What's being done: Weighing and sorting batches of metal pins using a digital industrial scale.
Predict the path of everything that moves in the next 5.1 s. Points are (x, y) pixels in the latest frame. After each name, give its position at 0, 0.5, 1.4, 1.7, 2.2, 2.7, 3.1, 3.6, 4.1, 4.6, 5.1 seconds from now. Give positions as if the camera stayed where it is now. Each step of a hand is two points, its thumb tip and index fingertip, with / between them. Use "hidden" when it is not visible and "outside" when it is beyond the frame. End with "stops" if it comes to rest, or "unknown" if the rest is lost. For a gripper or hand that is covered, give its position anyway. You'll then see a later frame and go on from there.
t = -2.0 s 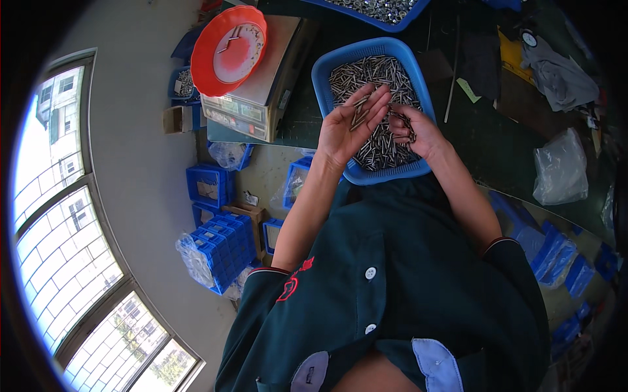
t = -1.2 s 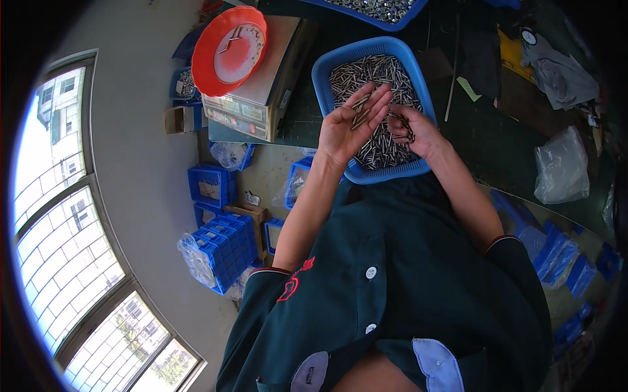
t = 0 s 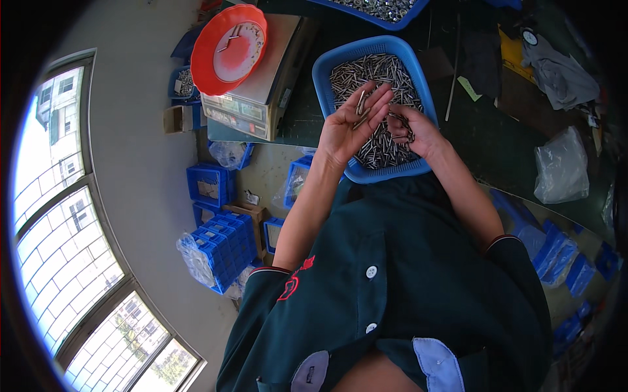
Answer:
handful of metal pins: (407, 129) (407, 128) (383, 133) (404, 130) (394, 136) (415, 122) (403, 128) (407, 129) (398, 124) (390, 129) (416, 132)
small bunch of metal pins: (361, 110) (274, 82) hidden hidden hidden hidden hidden hidden hidden hidden hidden
small bunch of metal pins: hidden hidden hidden (365, 120) (365, 131) (350, 115) (301, 101) hidden hidden hidden hidden
left hand: (355, 117)/(369, 83) (262, 74)/(267, 54) (354, 98)/(378, 87) (353, 96)/(378, 86) (354, 97)/(383, 88) (337, 103)/(358, 78) (288, 91)/(286, 76) (187, 63)/(196, 53) (327, 87)/(347, 79) (361, 100)/(385, 89) (358, 101)/(381, 90)
right hand: (390, 103)/(397, 119) (392, 109)/(381, 112) (369, 112)/(355, 116) (384, 105)/(373, 109) (376, 117)/(359, 117) (397, 101)/(385, 100) (391, 113)/(379, 112) (391, 112)/(382, 117) (383, 107)/(371, 115) (378, 119)/(366, 121) (396, 96)/(387, 103)

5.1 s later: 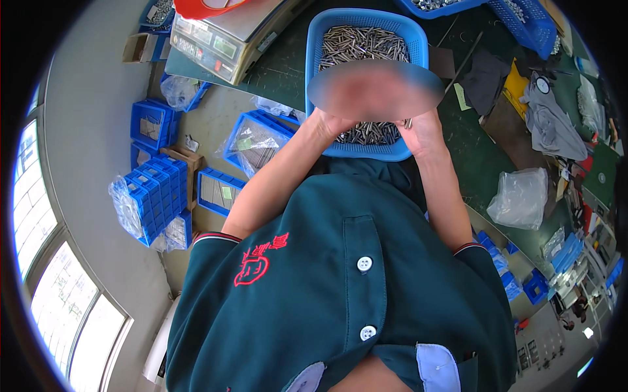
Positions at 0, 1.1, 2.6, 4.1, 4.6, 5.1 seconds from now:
handful of metal pins: (406, 122) (403, 105) (376, 100) hidden hidden (413, 104)
left hand: (350, 69)/(381, 68) (329, 58)/(362, 51) (361, 74)/(391, 71) (354, 68)/(384, 67) (352, 69)/(379, 65) (342, 90)/(367, 54)
right hand: (398, 80)/(386, 83) (397, 82)/(388, 80) (370, 103)/(359, 86) (392, 87)/(371, 79) (408, 79)/(385, 74) (404, 82)/(388, 77)

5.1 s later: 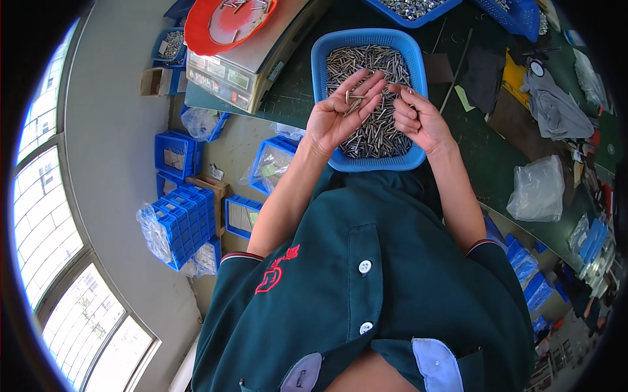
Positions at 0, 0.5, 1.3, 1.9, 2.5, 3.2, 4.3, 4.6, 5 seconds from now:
handful of metal pins: (414, 112) (403, 117) (395, 127) hidden hidden hidden hidden hidden hidden
small bunch of metal pins: (352, 102) (317, 83) hidden hidden hidden hidden hidden hidden hidden
small bunch of metal pins: hidden hidden hidden (365, 112) (358, 105) (343, 105) hidden hidden hidden
left hand: (346, 108)/(364, 71) (309, 78)/(318, 49) (232, 11)/(247, 1) (355, 93)/(376, 92) (348, 90)/(374, 78) (332, 91)/(352, 73) (224, 113)/(211, 98) (222, 109)/(208, 93) (218, 102)/(206, 84)
right hand: (402, 93)/(387, 90) (394, 99)/(381, 101) (387, 113)/(377, 112) (388, 100)/(372, 95) (384, 97)/(382, 106) (375, 100)/(371, 101) (360, 86)/(365, 91) stops

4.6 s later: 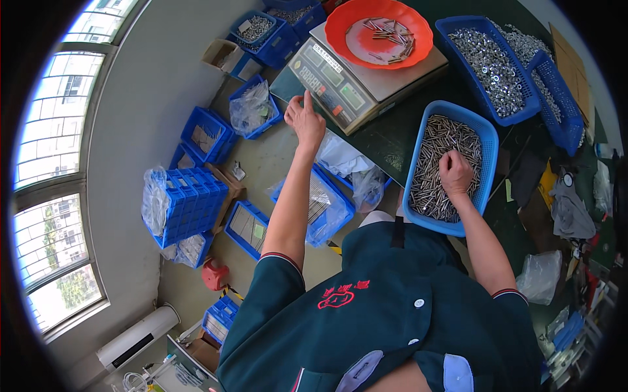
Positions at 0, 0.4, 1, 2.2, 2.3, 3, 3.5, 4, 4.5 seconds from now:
left hand: (310, 116)/(305, 93) (308, 107)/(306, 83) (309, 101)/(310, 80) (314, 118)/(313, 94) (314, 119)/(312, 94) (311, 115)/(313, 90) (322, 130)/(318, 103) (324, 128)/(322, 101) (325, 135)/(313, 108)

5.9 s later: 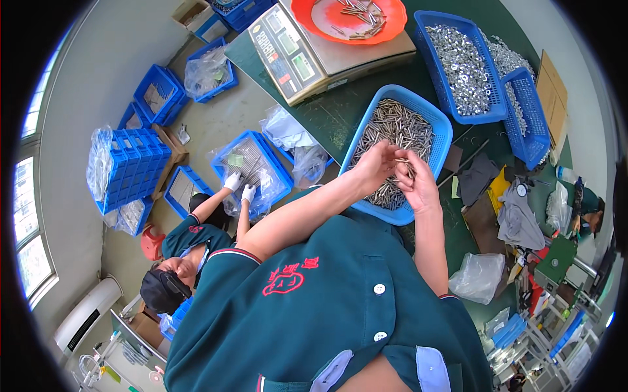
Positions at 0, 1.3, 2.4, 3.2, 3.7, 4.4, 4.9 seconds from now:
handful of metal pins: (407, 169) (422, 183) (419, 181) (421, 178) (420, 174) hidden hidden
left hand: (382, 142)/(399, 150) (393, 143)/(417, 147) (390, 144)/(414, 148) (390, 156)/(399, 161) (403, 167)/(402, 174) (412, 166)/(412, 172) (404, 160)/(413, 168)
right hand: (407, 154)/(396, 155) (415, 160)/(409, 159) (417, 157)/(407, 163) (422, 159)/(421, 160) (428, 155)/(423, 157) (427, 150)/(422, 151) (417, 156)/(406, 157)

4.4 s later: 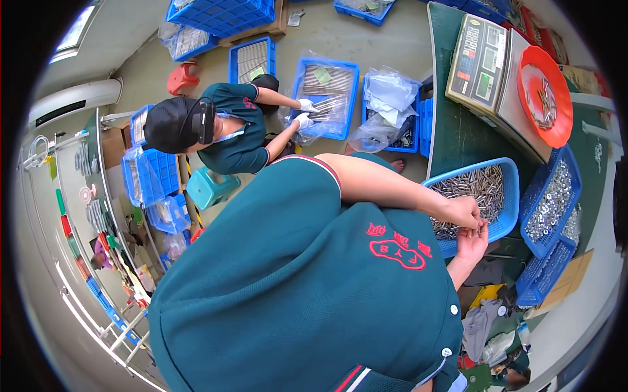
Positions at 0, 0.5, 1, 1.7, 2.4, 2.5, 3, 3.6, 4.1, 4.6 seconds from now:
handful of metal pins: hidden hidden (460, 234) (455, 235) (448, 233) (450, 232) (447, 230) (449, 228) (461, 231) hidden
small bunch of metal pins: hidden hidden (453, 199) (454, 202) (447, 196) (447, 196) (448, 212) (543, 116) hidden hidden
left hand: (475, 228)/(469, 231) (478, 220)/(478, 231) (463, 193)/(466, 200) (466, 198)/(464, 212) (457, 189)/(458, 195) (457, 188)/(459, 194) (459, 205)/(459, 213) (551, 101)/(552, 113) (500, 195)/(500, 195) (478, 212)/(484, 232)
right hand: (484, 226)/(481, 223) (476, 223)/(471, 216) (471, 229)/(468, 220) (468, 226)/(462, 220) (460, 223)/(456, 218) (460, 223)/(456, 218) (457, 223)/(452, 220) (457, 220)/(452, 217) (468, 227)/(466, 218) (475, 225)/(473, 217)

